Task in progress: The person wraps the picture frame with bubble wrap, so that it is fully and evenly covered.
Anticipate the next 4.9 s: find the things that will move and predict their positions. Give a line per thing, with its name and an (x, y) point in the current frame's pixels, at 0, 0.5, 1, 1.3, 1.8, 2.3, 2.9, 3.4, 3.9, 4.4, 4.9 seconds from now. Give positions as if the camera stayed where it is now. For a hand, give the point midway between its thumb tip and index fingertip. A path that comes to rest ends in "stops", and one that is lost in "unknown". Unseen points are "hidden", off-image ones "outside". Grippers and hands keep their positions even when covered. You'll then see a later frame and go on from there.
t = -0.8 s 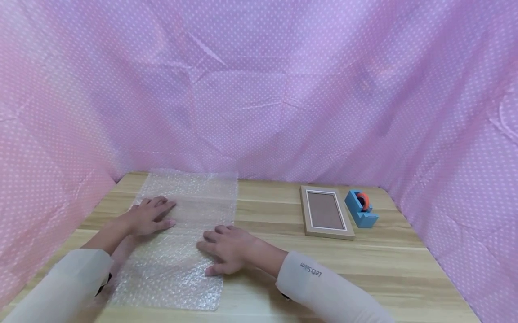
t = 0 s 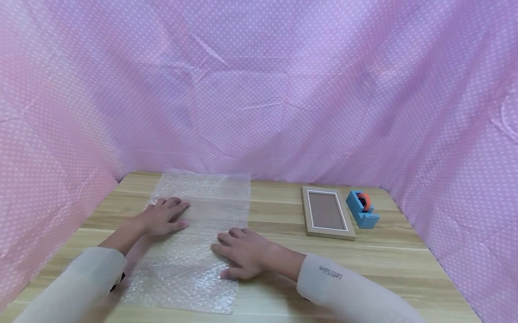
clear bubble wrap sheet: (195, 228) (210, 230) (225, 229) (232, 230) (241, 230) (247, 230) (243, 233) (242, 235) (241, 235) stops
left hand: (184, 214) (198, 215) (213, 216) (220, 216) (229, 215) (234, 216) (226, 221) (224, 226) (227, 224) (218, 229) (204, 224)

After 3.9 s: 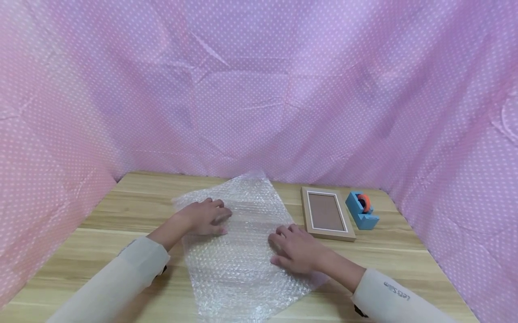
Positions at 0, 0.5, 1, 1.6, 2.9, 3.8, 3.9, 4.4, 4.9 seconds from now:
left hand: (226, 225) (218, 230) (203, 225) (193, 222) stops
right hand: (268, 251) (270, 247) (270, 247) (270, 247) (313, 196) (312, 191) (312, 191) (315, 189) (316, 181)

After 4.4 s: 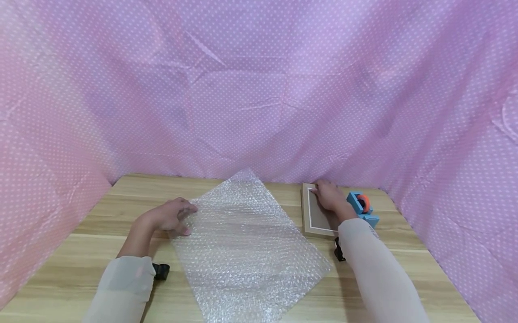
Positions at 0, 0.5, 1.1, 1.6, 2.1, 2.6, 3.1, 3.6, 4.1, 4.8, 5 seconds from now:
wooden picture frame: (325, 210) (326, 206) (329, 206) (330, 207) (317, 203) (281, 221) (254, 240) (252, 241) stops
right hand: (314, 190) (315, 181) (320, 175) (326, 177) (311, 173) (265, 184) (234, 203) (231, 208) (228, 213) (244, 217) (252, 215)

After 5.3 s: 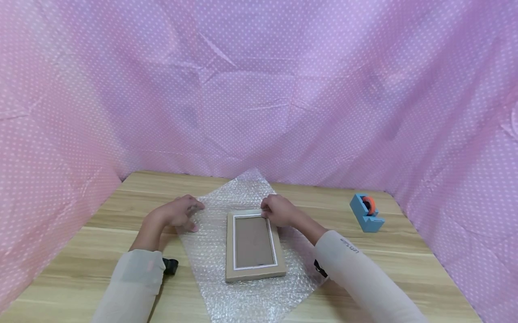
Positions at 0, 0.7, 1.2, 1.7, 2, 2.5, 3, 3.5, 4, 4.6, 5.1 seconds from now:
wooden picture frame: (253, 241) (245, 242) stops
right hand: (260, 214) (261, 217) (263, 216) (263, 215) (263, 214) (272, 212) (299, 231) (313, 249) (265, 233) (232, 238) (228, 245)

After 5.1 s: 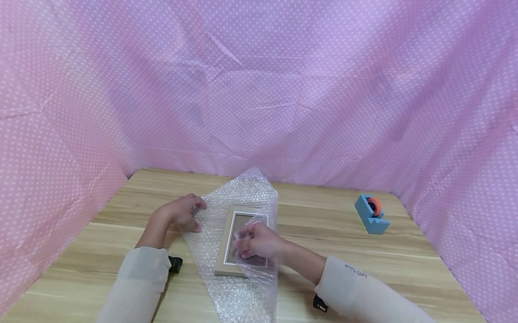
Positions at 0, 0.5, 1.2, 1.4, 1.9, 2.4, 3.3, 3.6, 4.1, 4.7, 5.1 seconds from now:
left hand: (200, 222) (200, 221) (218, 243) (216, 243) (216, 243) (196, 217) (180, 210) (184, 205) (215, 198) (255, 208) (263, 222)
right hand: (232, 244) (237, 259) (243, 266) (253, 261) (261, 259) stops

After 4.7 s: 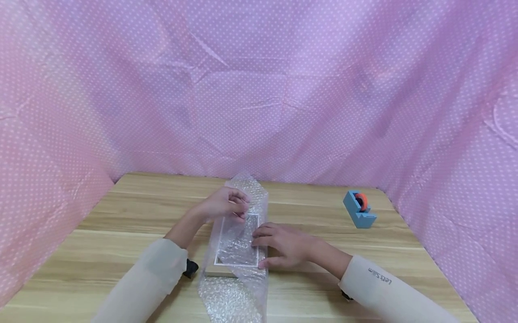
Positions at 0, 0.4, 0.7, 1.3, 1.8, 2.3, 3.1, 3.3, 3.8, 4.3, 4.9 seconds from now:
clear bubble wrap sheet: (237, 239) (238, 239) (238, 239) (238, 240) (238, 239) (243, 239) (262, 239) (268, 239) (274, 240) stops
wooden picture frame: (238, 240) (238, 240) (238, 240) (238, 240) (238, 240) (243, 239) (262, 240) (268, 240) (274, 241) stops
left hand: (245, 208) (254, 221) (253, 224) (249, 222) (227, 213) (219, 218) (238, 217) (246, 217) (251, 213) (250, 197) (255, 205)
right hand: (252, 258) (253, 258) (253, 258) (252, 250) (254, 250) (255, 248) (273, 252) (279, 253) (287, 253) stops

